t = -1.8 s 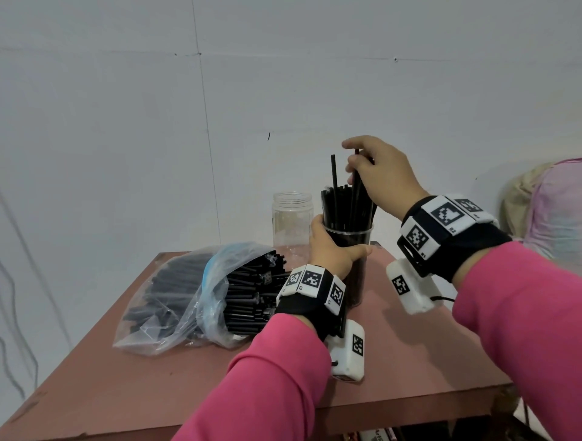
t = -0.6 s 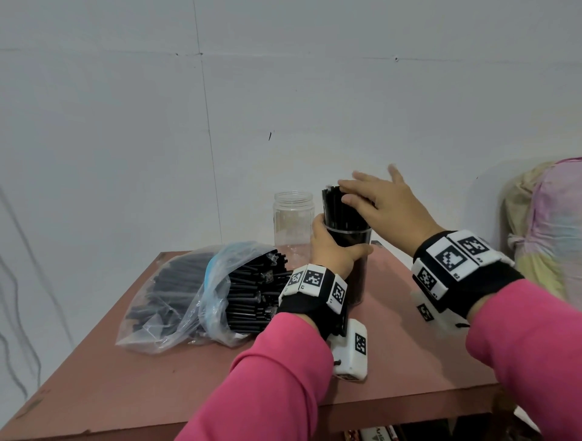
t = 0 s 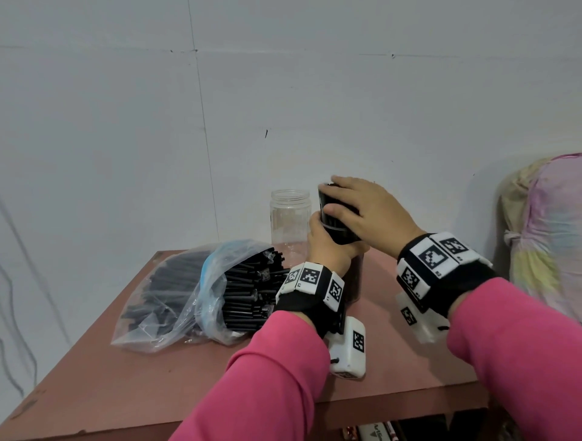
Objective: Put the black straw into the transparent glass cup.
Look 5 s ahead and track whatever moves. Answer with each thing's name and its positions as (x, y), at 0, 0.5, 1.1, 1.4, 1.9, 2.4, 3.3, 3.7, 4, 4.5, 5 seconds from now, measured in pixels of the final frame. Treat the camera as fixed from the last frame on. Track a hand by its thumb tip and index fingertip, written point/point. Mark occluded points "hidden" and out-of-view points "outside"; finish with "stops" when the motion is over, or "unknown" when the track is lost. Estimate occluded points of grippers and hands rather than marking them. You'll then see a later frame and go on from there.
transparent cup of black straws: (350, 261) (352, 261) (345, 263) (332, 277) stops
bunch of black straws: hidden hidden hidden hidden hidden hidden hidden (263, 314) (260, 316) (270, 302) (284, 297)
left hand: (368, 245)/(332, 214) (373, 245)/(331, 212) (363, 240)/(300, 219) (268, 242)/(250, 219) (239, 316)/(233, 308) (231, 334)/(234, 294) (222, 332)/(228, 297) (228, 332)/(232, 297) (228, 331)/(231, 296) (229, 323)/(222, 289) (238, 326)/(233, 286)
right hand: (331, 200)/(321, 181) (329, 193)/(357, 169) (365, 162)/(383, 138) (376, 198)/(372, 187) (256, 308)/(273, 292) (239, 334)/(267, 281) (276, 300)/(278, 301) (264, 312)/(262, 309) (260, 303)/(261, 307) (287, 284)/(303, 287) (275, 287)/(281, 305)

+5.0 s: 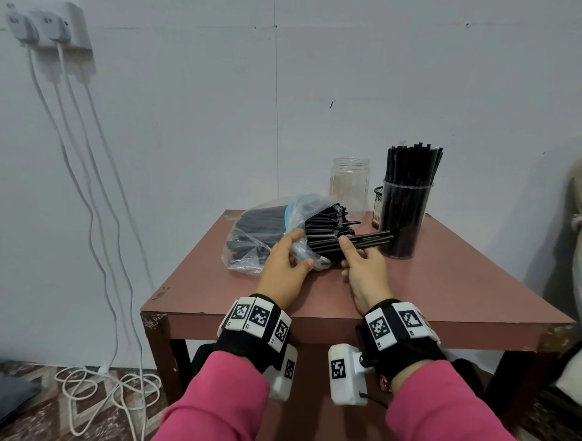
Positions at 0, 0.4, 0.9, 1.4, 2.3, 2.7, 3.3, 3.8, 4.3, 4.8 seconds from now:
bunch of black straws: (347, 243) (359, 246) (363, 247) (365, 247) (389, 247) (447, 220) (418, 200) (403, 216) (404, 193) (453, 130)
left hand: (310, 260)/(306, 228) (309, 261)/(307, 231) (306, 262)/(304, 231) (306, 262)/(303, 231) (307, 261)/(304, 232) (302, 241)/(307, 230) (303, 211)/(302, 201) (296, 207)/(332, 215) (357, 217)/(376, 248) (381, 184)/(392, 194)
right hand: (341, 233)/(344, 250) (354, 232)/(355, 247) (363, 232)/(359, 248) (354, 233)/(360, 246) (396, 233)/(394, 234) (451, 204)/(451, 204) (421, 179)/(422, 179) (407, 193)/(421, 183) (390, 180)/(386, 177) (438, 130)/(441, 122)

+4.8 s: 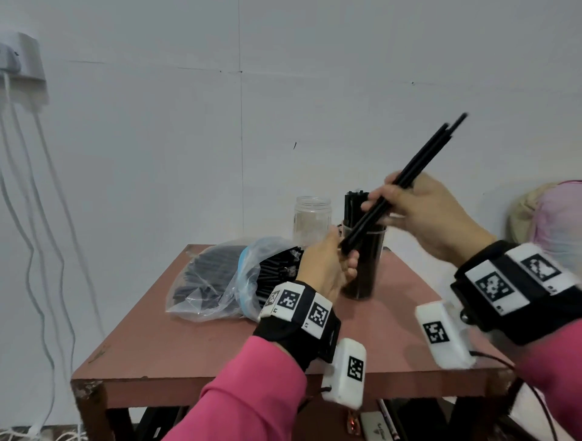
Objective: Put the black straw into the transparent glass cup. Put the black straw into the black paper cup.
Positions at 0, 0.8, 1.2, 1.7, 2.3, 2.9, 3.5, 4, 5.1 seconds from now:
transparent cup of black straws: (364, 261) (369, 243) (368, 246) (369, 248) (370, 251) (358, 254) (343, 253) (370, 240) (363, 237)
black mesh cup with label: (335, 253) (335, 253) (335, 253) (335, 253) (335, 253) (335, 253) (363, 244) (418, 250) (349, 274)
bunch of black straws: (398, 187) (398, 164) (383, 171) (372, 175) hidden hidden hidden hidden hidden
left hand: (337, 232)/(347, 243) (390, 236)/(353, 210) (388, 237)/(352, 209) (384, 240)/(348, 211) (390, 236)/(344, 207) (375, 238)/(339, 221) (366, 236)/(332, 221) (381, 223)/(345, 218) (309, 206)/(291, 191)
right hand: (385, 187)/(387, 180) (385, 170)/(386, 165) (361, 189)/(366, 186) (367, 140)/(380, 107) (362, 197)/(358, 195) (399, 181)/(395, 178) (361, 244)/(362, 241) (429, 253)/(437, 252) (357, 271)/(361, 270)

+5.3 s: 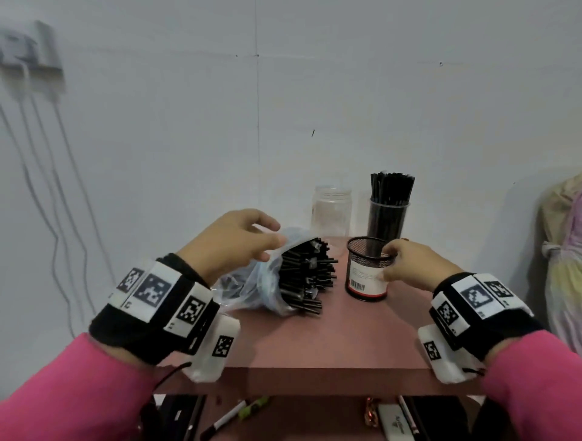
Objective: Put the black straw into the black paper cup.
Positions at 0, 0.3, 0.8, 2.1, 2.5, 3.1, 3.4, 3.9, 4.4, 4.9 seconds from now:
bunch of black straws: hidden hidden hidden (312, 291) (308, 289) (316, 290) (319, 290) (333, 291) (337, 294) (359, 286)
left hand: (287, 237)/(284, 230) (275, 299)/(284, 275) (282, 290)/(284, 284) (301, 310)/(298, 268) (289, 299)/(282, 284) (288, 313)/(280, 294) (281, 306)/(279, 291) (292, 303)/(296, 274) (295, 302)/(304, 274) (291, 302)/(291, 273)
right hand: (377, 278)/(380, 259) (330, 293)/(326, 285) (307, 296)/(307, 286) (322, 282)/(318, 282) (309, 286)/(326, 269) (326, 275)/(327, 274) (306, 277)/(303, 281) (319, 276)/(317, 281) (327, 279)/(320, 284) (360, 273)/(348, 276)

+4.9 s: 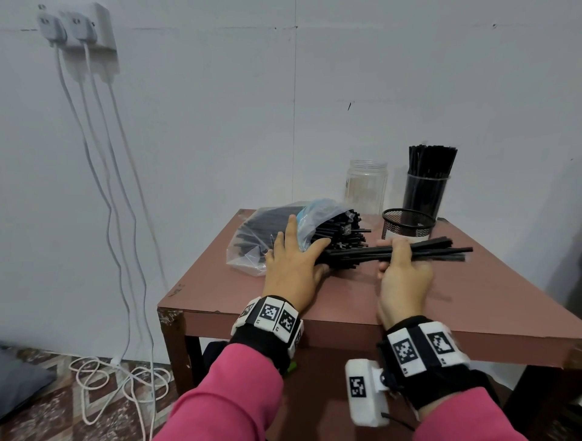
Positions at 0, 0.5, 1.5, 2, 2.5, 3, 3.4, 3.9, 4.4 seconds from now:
bunch of black straws: (396, 253) (465, 171) (403, 198) stops
left hand: (326, 267)/(327, 240) (325, 266)/(329, 242) (327, 267)/(331, 242) (336, 267)/(318, 219) (339, 272)/(341, 235) (330, 266)/(328, 246) (327, 267)/(328, 245) (329, 269)/(335, 250) (322, 269)/(316, 258)
right hand: (397, 238)/(385, 242) (463, 154)/(456, 159) (394, 182)/(428, 162) (343, 279)/(351, 264) (346, 260)/(348, 254) (342, 259)/(354, 246) (364, 252)/(365, 249) (383, 240)/(373, 240) (336, 269)/(345, 243)

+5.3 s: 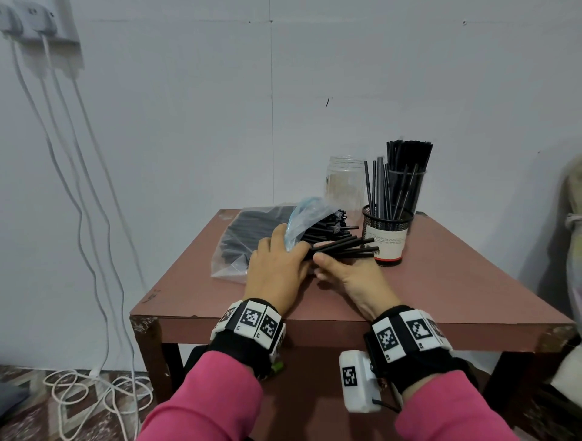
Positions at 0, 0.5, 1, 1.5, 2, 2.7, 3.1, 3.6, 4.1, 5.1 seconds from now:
bunch of black straws: (342, 248) (360, 246) (444, 149) (391, 196) (381, 190) stops
left hand: (306, 265)/(300, 254) (305, 271)/(300, 258) (307, 261)/(295, 246) (308, 260)/(297, 245) (308, 259)/(298, 239) (315, 262)/(302, 217) (312, 259)/(304, 234) (314, 268)/(311, 253) (321, 272)/(316, 247) (314, 262)/(307, 249)
right hand: (315, 255)/(317, 249) (339, 237)/(333, 242) (423, 141)/(419, 153) (377, 197)/(393, 196) (384, 180)/(386, 173) (320, 256)/(333, 252) (335, 252)/(336, 247) (326, 260)/(331, 254) (339, 251)/(342, 247) (328, 252)/(341, 221)

